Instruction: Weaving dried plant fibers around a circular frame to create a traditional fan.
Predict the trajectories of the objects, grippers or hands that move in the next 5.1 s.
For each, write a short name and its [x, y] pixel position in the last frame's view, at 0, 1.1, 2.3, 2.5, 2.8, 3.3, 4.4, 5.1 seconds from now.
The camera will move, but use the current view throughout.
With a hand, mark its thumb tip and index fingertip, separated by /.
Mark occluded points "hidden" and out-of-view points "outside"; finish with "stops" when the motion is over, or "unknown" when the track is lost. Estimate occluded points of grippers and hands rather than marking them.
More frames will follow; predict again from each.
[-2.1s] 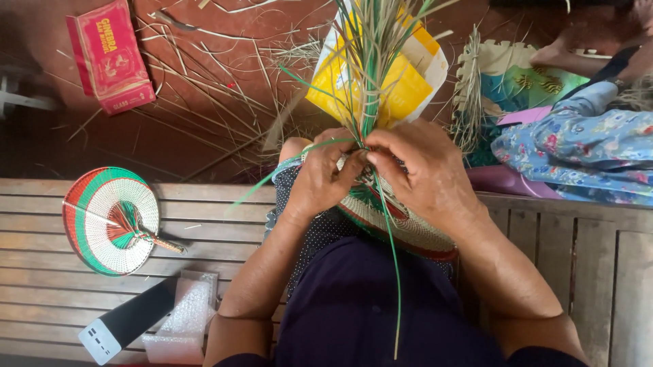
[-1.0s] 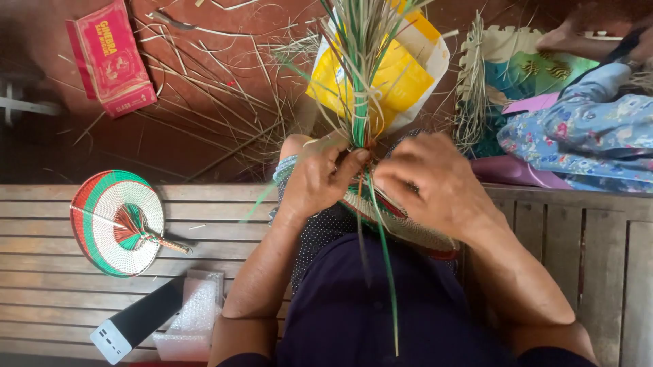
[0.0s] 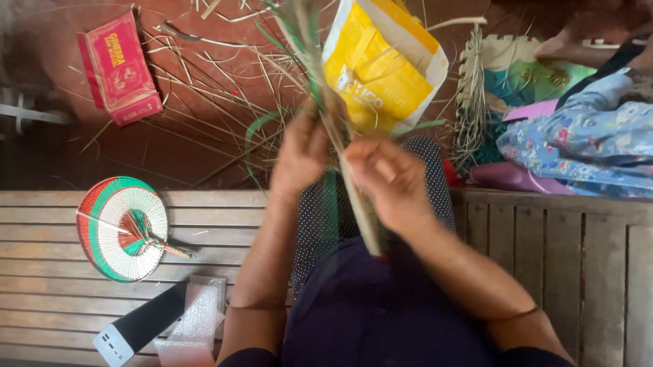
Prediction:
unfinished woven fan with long loose fibers: [345, 165] [340, 183] [341, 178] [339, 179] [338, 166] [340, 182] [338, 186] [345, 170]
left hand: [335, 117]/[338, 110] [344, 150]/[347, 148] [346, 141]/[344, 145] [347, 143]/[344, 146] [345, 145]/[337, 155] [346, 152]/[336, 159] [337, 143]/[338, 149] [341, 156]/[341, 164]
right hand: [349, 162]/[345, 153] [357, 121]/[355, 127] [358, 132]/[353, 137] [343, 155]/[339, 158] [317, 205]/[315, 206] [363, 209]/[350, 205] [337, 152]/[332, 148] [316, 196]/[314, 201]

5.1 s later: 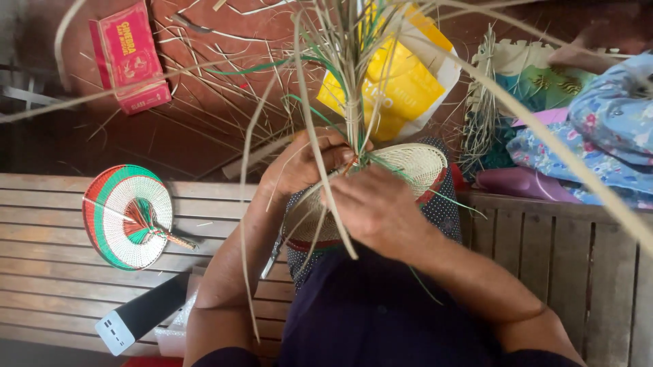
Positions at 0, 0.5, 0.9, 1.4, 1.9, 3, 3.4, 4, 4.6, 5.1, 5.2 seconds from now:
unfinished woven fan with long loose fibers: [359, 166] [341, 180] [350, 183] [352, 183] [359, 186] [360, 185] [364, 184] [360, 188] [368, 184] stops
left hand: [355, 152]/[354, 160] [344, 138]/[334, 152] [350, 149]/[343, 153] [354, 152]/[348, 152] [360, 152]/[358, 151] [363, 156]/[361, 157] [357, 149]/[356, 154] [359, 153]/[352, 159] stops
right hand: [329, 190]/[326, 196] [362, 179]/[335, 178] [360, 164]/[362, 140] [346, 161]/[342, 156] [368, 143]/[367, 141] [359, 145]/[356, 135] [365, 137]/[362, 134] [364, 164]/[352, 161] [365, 131]/[356, 136] [368, 134]/[365, 136] [366, 138]/[364, 138]

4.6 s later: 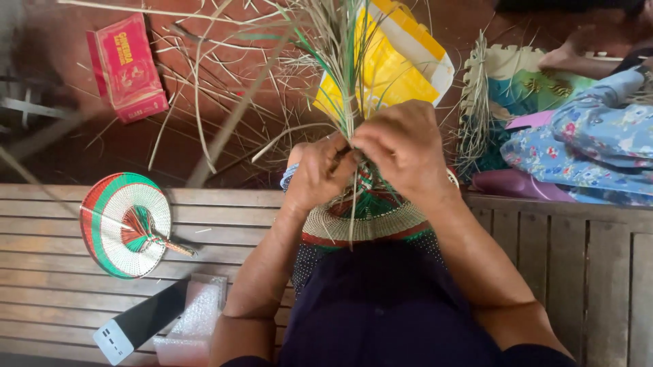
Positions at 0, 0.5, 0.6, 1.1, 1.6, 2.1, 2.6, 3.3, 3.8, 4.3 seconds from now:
unfinished woven fan with long loose fibers: [365, 186] [364, 188] [365, 188] [364, 188] [358, 173] [366, 182] [375, 190] [376, 193] [378, 194] [378, 189]
left hand: [356, 151]/[349, 161] [353, 154]/[346, 163] [354, 154]/[347, 162] [360, 154]/[353, 158] [362, 145]/[355, 155] [354, 158]/[360, 132] [354, 153]/[367, 156] [364, 168]/[374, 162] [367, 156]/[380, 158] [366, 152]/[378, 149]
right hand: [361, 134]/[353, 139] [364, 137]/[361, 139] [362, 141]/[361, 141] [354, 143]/[343, 138] [351, 198]/[352, 200] [402, 220]/[390, 199] [383, 176]/[382, 142] [368, 140]/[368, 131] [387, 171]/[370, 172] [374, 166]/[370, 155]

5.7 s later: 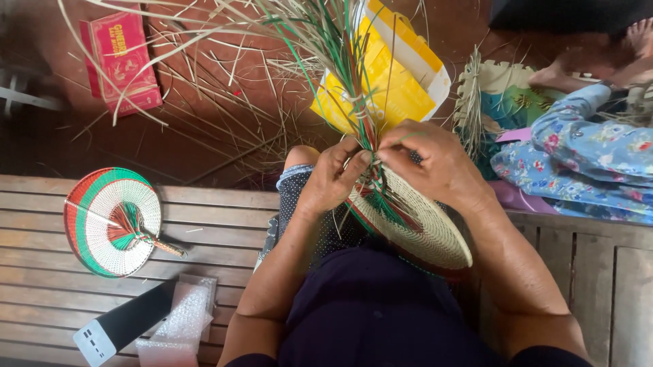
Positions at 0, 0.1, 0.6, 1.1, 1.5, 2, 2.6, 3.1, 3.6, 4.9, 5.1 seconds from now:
unfinished woven fan with long loose fibers: [379, 190] [380, 188] [382, 188] [380, 189] [379, 189] [375, 188] [375, 188] [343, 176] [350, 158] [361, 188] [361, 184]
left hand: [371, 152]/[373, 157] [371, 153]/[369, 160] [377, 147]/[379, 158] [371, 148]/[374, 154] [371, 148]/[373, 155] [373, 149]/[377, 151] [365, 158]/[373, 155] [314, 134]/[326, 127] [323, 118]/[336, 114] [362, 160]/[379, 141] [360, 159]/[374, 135]
right hand: [380, 151]/[370, 145] [388, 146]/[375, 139] [389, 135]/[371, 128] [383, 149]/[374, 139] [374, 149]/[365, 143] [375, 161]/[363, 161] [373, 137]/[355, 134] [374, 182]/[364, 176] [318, 239]/[320, 183] [382, 134]/[379, 138] [384, 143]/[378, 151]

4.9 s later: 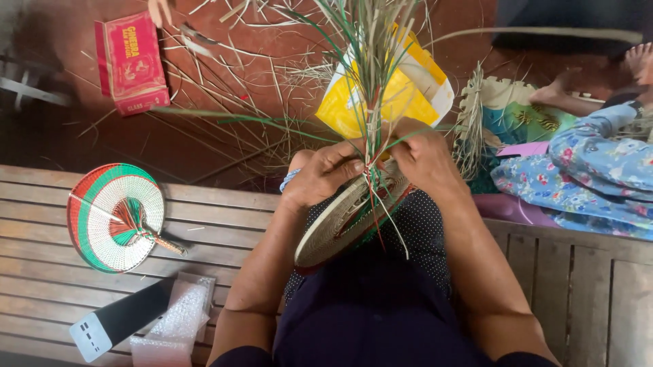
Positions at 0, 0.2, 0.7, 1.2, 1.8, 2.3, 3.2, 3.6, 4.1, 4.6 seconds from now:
unfinished woven fan with long loose fibers: [367, 190] [367, 186] [372, 183] [373, 182] [371, 186] [375, 189] [387, 191] [371, 184] [372, 189] [363, 187]
left hand: [370, 161]/[387, 144] [367, 161]/[382, 138] [377, 152]/[374, 158] [380, 153]/[387, 154] [382, 158]/[394, 152] [381, 161]/[389, 157] [390, 164]/[397, 163] [370, 159]/[367, 168] [373, 161]/[368, 169] [371, 153]/[378, 157]
right hand: [389, 139]/[385, 142] [391, 148]/[385, 155] [395, 147]/[388, 143] [386, 155]/[387, 150] [380, 159]/[373, 161] [398, 169]/[390, 172] [395, 140]/[382, 130] [394, 154]/[380, 142] [384, 158]/[376, 146] [364, 170]/[348, 168]

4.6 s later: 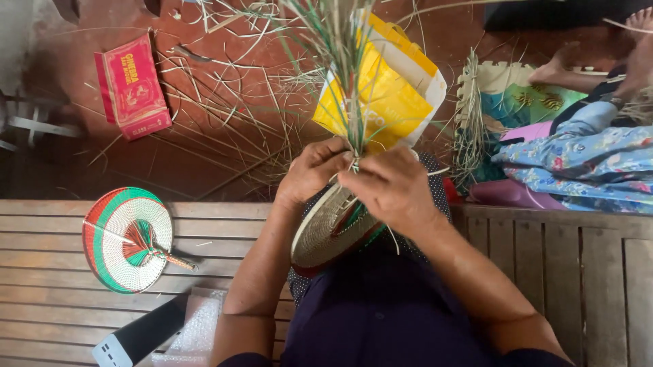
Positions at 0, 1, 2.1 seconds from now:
left hand: [357, 154]/[365, 157] [359, 166]/[356, 174] [352, 155]/[349, 163]
right hand: [348, 173]/[332, 173] [363, 176]/[377, 164] [367, 142]/[360, 135]

